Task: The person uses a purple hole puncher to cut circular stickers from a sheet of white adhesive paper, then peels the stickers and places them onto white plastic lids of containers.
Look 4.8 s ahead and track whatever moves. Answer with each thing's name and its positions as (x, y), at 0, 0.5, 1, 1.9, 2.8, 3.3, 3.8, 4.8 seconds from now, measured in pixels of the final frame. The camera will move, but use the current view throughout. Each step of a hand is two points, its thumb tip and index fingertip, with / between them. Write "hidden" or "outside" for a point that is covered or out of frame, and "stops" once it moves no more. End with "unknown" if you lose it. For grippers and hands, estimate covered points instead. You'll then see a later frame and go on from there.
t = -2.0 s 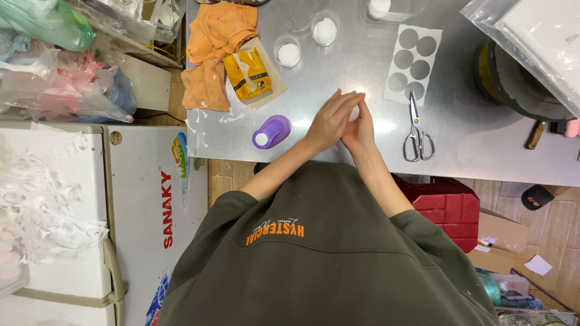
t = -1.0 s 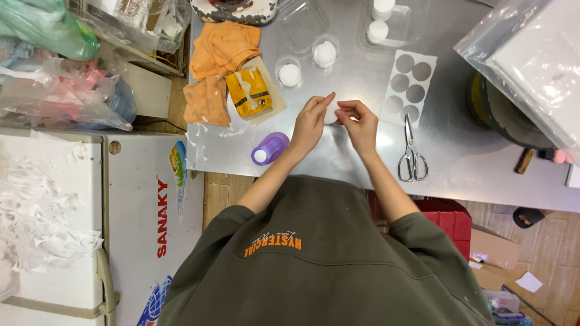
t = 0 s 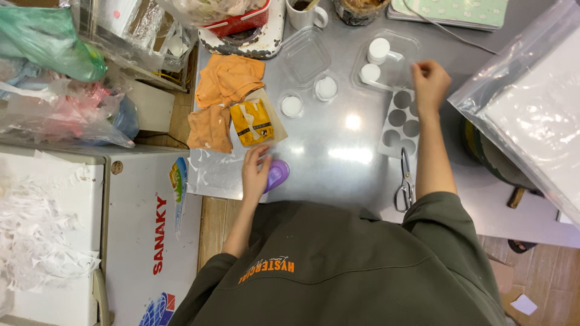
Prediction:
purple circle punch: (276, 174) (268, 173) (257, 195) stops
paper scrap with six holes: (400, 124) (395, 114) (363, 152) hidden (410, 108) (303, 164) (122, 268) hidden
left hand: (269, 157)/(267, 146) (259, 178)/(257, 168) (263, 236)/(245, 208) (5, 260)/outside (237, 197)/(230, 184) (261, 203)/(250, 186) (150, 238)/(145, 234) (93, 214)/(80, 212)
right hand: (415, 67)/(419, 67) (411, 116)/(414, 116) (285, 215)/(283, 209) (143, 264)/(144, 255) (387, 127)/(403, 115) (305, 173)/(309, 169) (197, 233)/(194, 226) (166, 245)/(162, 241)

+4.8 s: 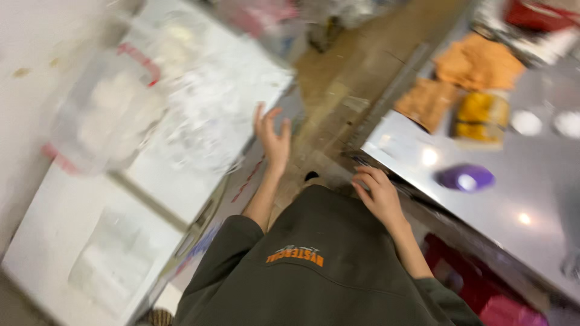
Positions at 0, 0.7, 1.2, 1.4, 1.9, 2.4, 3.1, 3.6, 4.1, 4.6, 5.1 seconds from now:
clear zip bag of paper: outside outside outside outside (570, 239) outside (484, 175) outside outside outside (522, 204)
left hand: (287, 119)/(280, 111) (497, 208)/(503, 201) outside outside outside outside (465, 159)/(457, 158) outside (548, 213)/(540, 190) (516, 186)/(506, 172) (481, 173)/(478, 162)
right hand: (356, 185)/(355, 178) outside outside outside outside/(546, 228) outside (534, 208)/(538, 200) outside (557, 216)/(545, 201) outside (576, 235)/(567, 223)

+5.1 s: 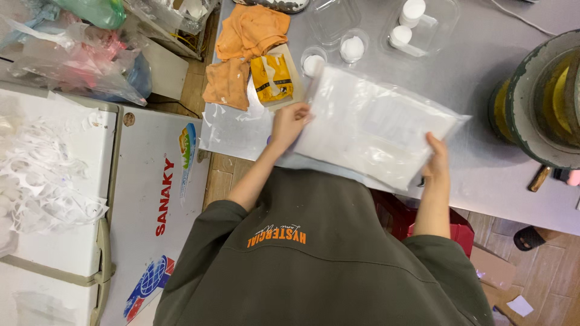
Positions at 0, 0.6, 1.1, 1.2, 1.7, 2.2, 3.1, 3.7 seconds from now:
clear zip bag of paper: (376, 127) (402, 128) (399, 128) (400, 127) (401, 127) (405, 124) (403, 130) (402, 129)
white paper sheet: hidden hidden hidden hidden (331, 117) (337, 111) (324, 111) (320, 113)
left hand: (312, 117)/(308, 108) (332, 128)/(333, 117) (334, 128)/(334, 117) (335, 128)/(334, 117) (335, 116)/(331, 116) (315, 113)/(314, 107) (312, 110)/(300, 108) (315, 115)/(304, 95)
right hand: (424, 135)/(422, 127) (345, 128)/(354, 119) (352, 133)/(358, 126) (353, 133)/(359, 127) (362, 127)/(377, 112) (342, 123)/(352, 106) (358, 137)/(362, 133) (353, 159)/(360, 143)

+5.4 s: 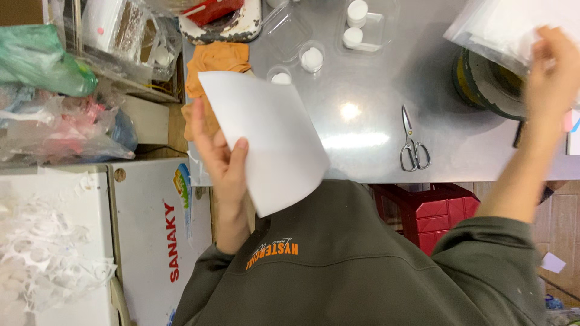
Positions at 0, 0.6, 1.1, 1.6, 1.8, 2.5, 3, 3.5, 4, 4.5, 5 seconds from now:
purple circle punch: (256, 159) (256, 159) (256, 159) (256, 159) (256, 159) (256, 159) (256, 159) (293, 128) (313, 112) (300, 107) (300, 107)
clear zip bag of paper: (512, 29) (490, 38) stops
white paper sheet: (267, 140) (343, 118) (361, 94) (343, 98) (341, 109) (330, 117) (329, 114) (355, 140) (354, 145) (364, 129) (325, 134)
left hand: (248, 139)/(203, 104) (297, 113)/(262, 84) (308, 112)/(302, 106) (310, 119)/(302, 114) (308, 118)/(295, 109) (298, 127)/(290, 118) (305, 134)/(300, 126) (302, 128)/(294, 123) (314, 93)/(311, 95) (335, 129)/(323, 104) (292, 147)/(287, 141)
right hand: (545, 44)/(548, 27) (383, 118)/(383, 125) (384, 119)/(381, 111) (360, 114)/(360, 110) (356, 121)/(359, 115) (349, 128)/(347, 121) (365, 121)/(364, 115) (379, 135)/(380, 136) (376, 136)/(376, 140) (391, 141)/(387, 143) (342, 146)/(342, 140)

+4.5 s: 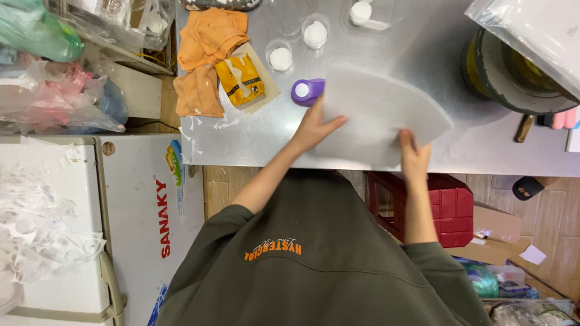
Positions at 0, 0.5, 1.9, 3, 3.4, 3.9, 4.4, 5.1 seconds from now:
purple circle punch: (308, 91) (308, 91) (314, 92) (318, 89) (317, 97) stops
white paper sheet: (376, 118) (333, 121) (350, 135) (345, 139) (344, 142) (342, 134) stops
left hand: (345, 117)/(334, 88) (297, 133)/(292, 127) (316, 65)/(317, 63) (313, 66)/(315, 74) (316, 75)/(317, 66) (313, 70)/(307, 57) stops
right hand: (403, 131)/(398, 133) (351, 134)/(351, 127) (369, 134)/(370, 135) (364, 140)/(364, 141) (362, 141)/(362, 143) (360, 133)/(360, 135) stops

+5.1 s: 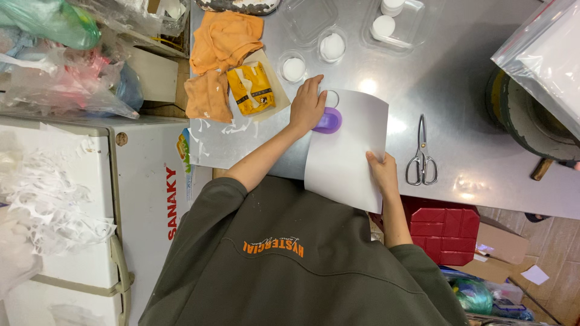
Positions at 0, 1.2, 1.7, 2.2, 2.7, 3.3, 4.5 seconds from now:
purple circle punch: (327, 120) (322, 137) (321, 135) (324, 135) (330, 141) (325, 140) (324, 147)
white paper sheet: (347, 149) (351, 143) (348, 139) (348, 142) (360, 121) (355, 124) (360, 109)
left hand: (325, 92)/(321, 76) (322, 112)/(317, 94) (318, 105)/(311, 90) (314, 106)/(314, 91) (328, 113)/(322, 93) (323, 109)/(315, 93) (323, 121)/(315, 95)
right hand: (368, 151)/(367, 153) (370, 146)/(372, 147) (367, 143)/(369, 143) (369, 144)/(369, 144) (380, 129)/(382, 129) (373, 132)/(374, 132) (377, 116)/(380, 116)

